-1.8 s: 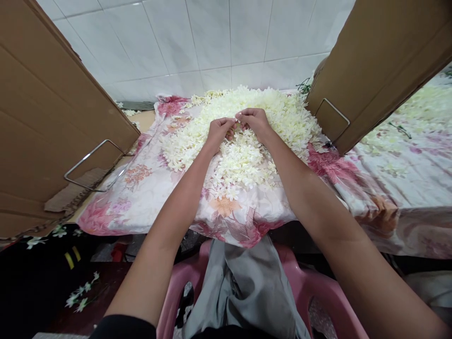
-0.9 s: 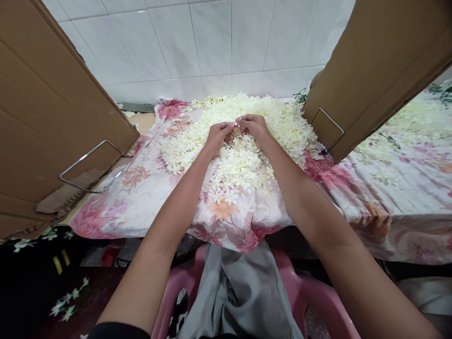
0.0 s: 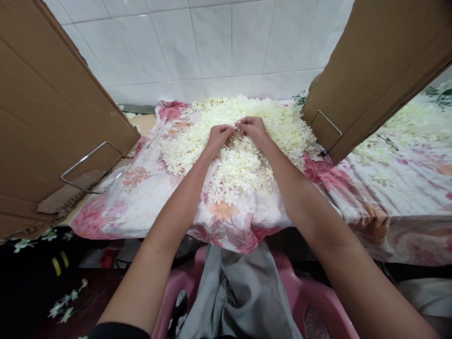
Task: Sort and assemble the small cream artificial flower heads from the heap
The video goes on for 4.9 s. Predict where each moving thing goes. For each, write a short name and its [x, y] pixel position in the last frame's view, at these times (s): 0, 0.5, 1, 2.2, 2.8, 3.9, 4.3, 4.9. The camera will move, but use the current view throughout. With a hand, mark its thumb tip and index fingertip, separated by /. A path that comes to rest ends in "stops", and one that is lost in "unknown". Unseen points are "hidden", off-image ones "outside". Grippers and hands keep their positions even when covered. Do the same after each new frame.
small cream artificial flower head: [236, 129] [238, 130] [235, 129] [233, 126] [236, 126] [243, 123] [241, 124] [237, 125]
left hand: [238, 127]/[235, 133] [239, 131]/[235, 136] [238, 125]/[233, 136] [233, 127]/[232, 133] [235, 128]/[233, 132] [226, 127]/[225, 129] [227, 125]/[222, 126] [243, 127]/[234, 133]
right hand: [229, 122]/[238, 125] [230, 125]/[240, 127] [227, 122]/[238, 130] [229, 122]/[236, 128] [235, 120]/[237, 123] [242, 118]/[244, 120] [237, 118]/[241, 123] [233, 119]/[240, 127]

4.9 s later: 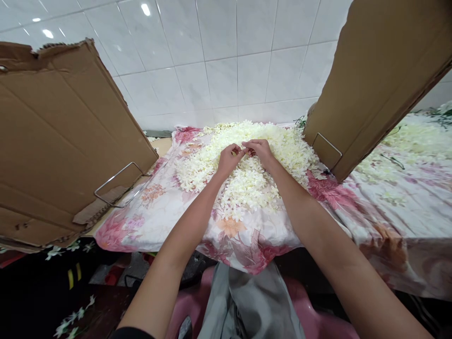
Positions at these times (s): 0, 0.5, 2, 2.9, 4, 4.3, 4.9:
left hand: [249, 149]/[241, 154] [243, 147]/[237, 157] [240, 141]/[239, 155] [236, 149]/[237, 149] [243, 148]/[241, 158] [244, 149]/[241, 156] [236, 150]/[239, 153]

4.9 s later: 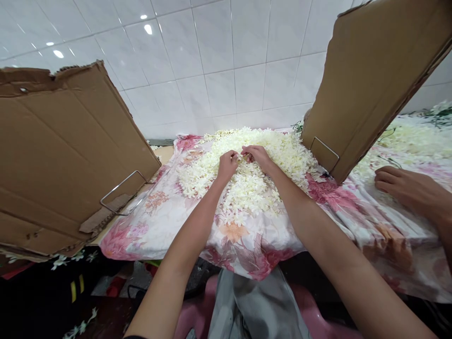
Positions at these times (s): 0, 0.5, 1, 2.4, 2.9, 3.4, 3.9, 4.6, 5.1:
left hand: [236, 156]/[239, 159] [241, 153]/[239, 161] [238, 155]/[239, 158] [243, 152]/[237, 156] [244, 149]/[237, 157] [237, 144]/[231, 161] [241, 145]/[237, 163] [239, 152]/[237, 159] [238, 154]/[237, 163]
right hand: [239, 145]/[242, 154] [238, 147]/[242, 154] [235, 153]/[244, 152] [239, 152]/[243, 155] [238, 147]/[243, 154] [239, 146]/[243, 154] [236, 156]/[240, 157] [237, 150]/[242, 153] [237, 155]/[241, 155]

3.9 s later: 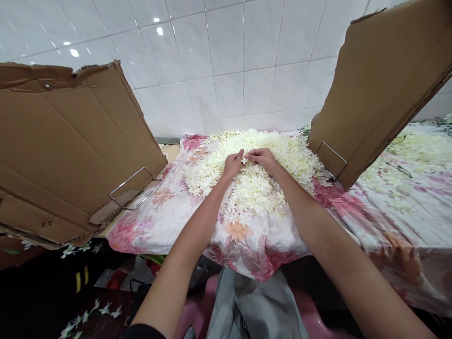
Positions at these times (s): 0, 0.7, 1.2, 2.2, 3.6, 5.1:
left hand: [247, 146]/[243, 164] [245, 152]/[243, 160] [244, 155]/[243, 163] [247, 156]/[241, 163] [244, 153]/[243, 157] [242, 156]/[242, 149]

